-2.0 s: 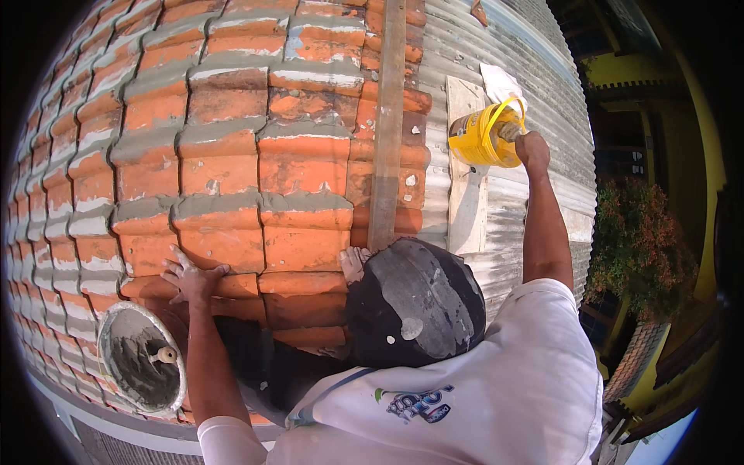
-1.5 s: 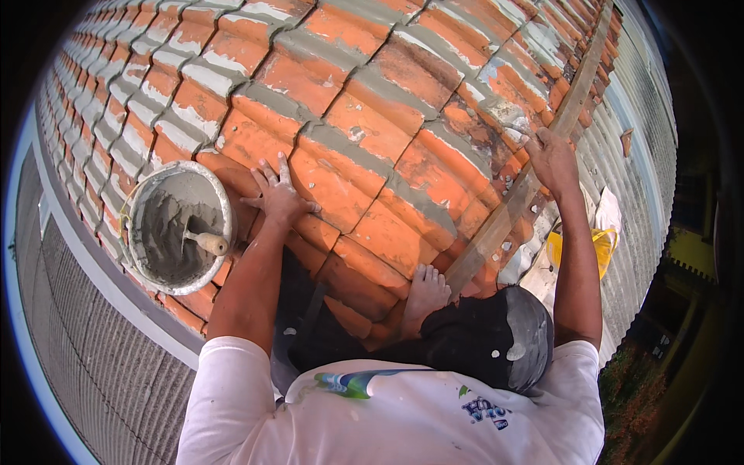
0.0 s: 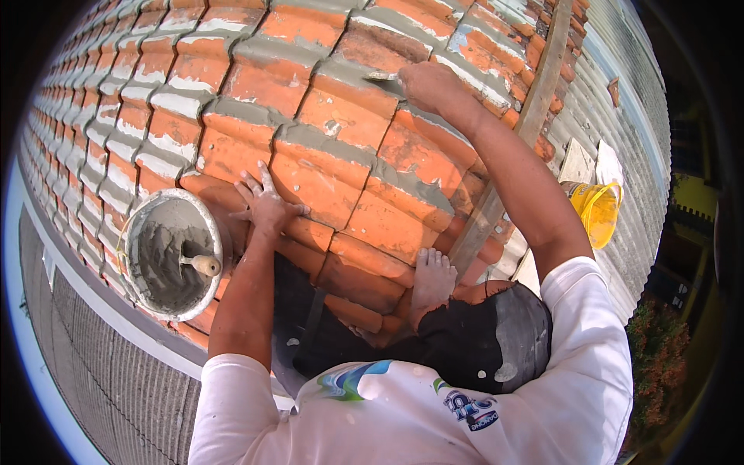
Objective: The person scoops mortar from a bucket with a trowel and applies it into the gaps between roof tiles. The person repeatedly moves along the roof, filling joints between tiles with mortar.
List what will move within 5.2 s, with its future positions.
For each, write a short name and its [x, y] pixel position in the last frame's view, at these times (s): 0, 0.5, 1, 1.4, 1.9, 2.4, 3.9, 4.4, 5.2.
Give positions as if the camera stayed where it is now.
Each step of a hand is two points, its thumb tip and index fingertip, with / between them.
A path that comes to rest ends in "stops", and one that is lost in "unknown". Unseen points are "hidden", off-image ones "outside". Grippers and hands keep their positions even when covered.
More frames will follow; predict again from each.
mortar-stained paintbrush: [385, 79] [371, 85] [420, 100] [405, 115] [390, 138] [437, 112] [409, 113] [417, 125] [404, 122]
right hand: [405, 81]/[410, 85] [398, 88]/[402, 90] [435, 112]/[443, 116] [414, 137]/[415, 135] [408, 152]/[407, 152] [462, 120]/[463, 116] [426, 128]/[419, 126] [435, 154]/[434, 140] [425, 131]/[427, 136]

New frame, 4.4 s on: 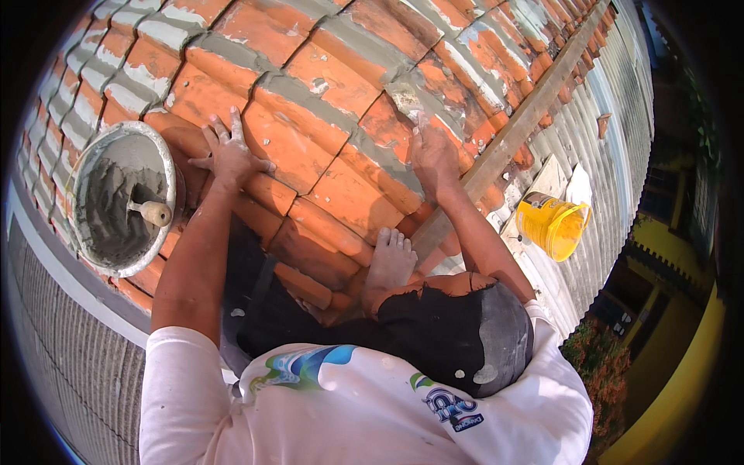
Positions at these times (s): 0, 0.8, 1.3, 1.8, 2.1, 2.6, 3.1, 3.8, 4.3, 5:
mortar-stained paintbrush: [408, 102] [396, 96] [418, 72] [449, 117] [430, 87] [444, 101] [473, 142] [482, 142] [431, 106] [554, 236]
right hand: [419, 135]/[421, 122] [416, 110]/[416, 116] [441, 84]/[435, 79] [472, 127]/[460, 118] [460, 101]/[456, 94] [467, 118]/[466, 115] [490, 145]/[491, 142] [501, 139]/[504, 140] [453, 119]/[455, 118] [554, 236]/[562, 241]

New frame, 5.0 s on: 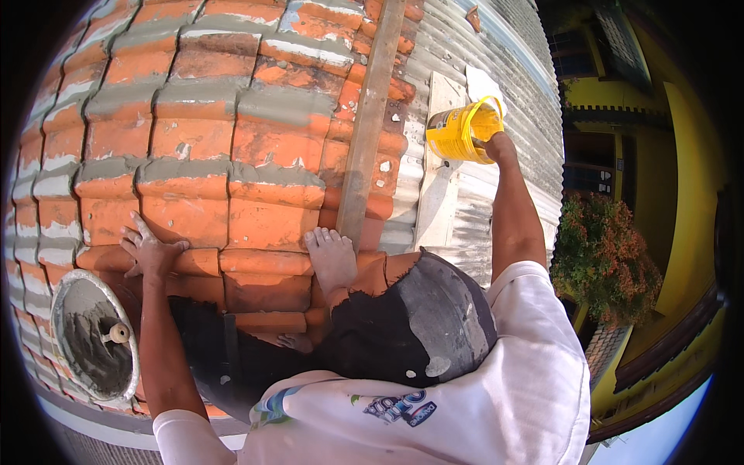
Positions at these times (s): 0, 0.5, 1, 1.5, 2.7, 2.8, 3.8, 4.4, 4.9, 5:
mortar-stained paintbrush: [480, 143] [505, 106] [121, 123] [83, 156] [70, 182] [73, 176] [87, 176] [100, 162] [84, 159] [89, 161]
left hand: [182, 247]/[134, 212] [177, 249]/[119, 234] [182, 246]/[125, 232] stops
right hand: [480, 143]/[491, 143] [514, 115]/[519, 118] [131, 105]/[139, 99] [88, 147]/[93, 142] [79, 176]/[84, 170] [81, 177]/[87, 171] [96, 158]/[100, 153] [103, 156]/[113, 147] [97, 147]/[106, 139] [97, 146]/[105, 139]

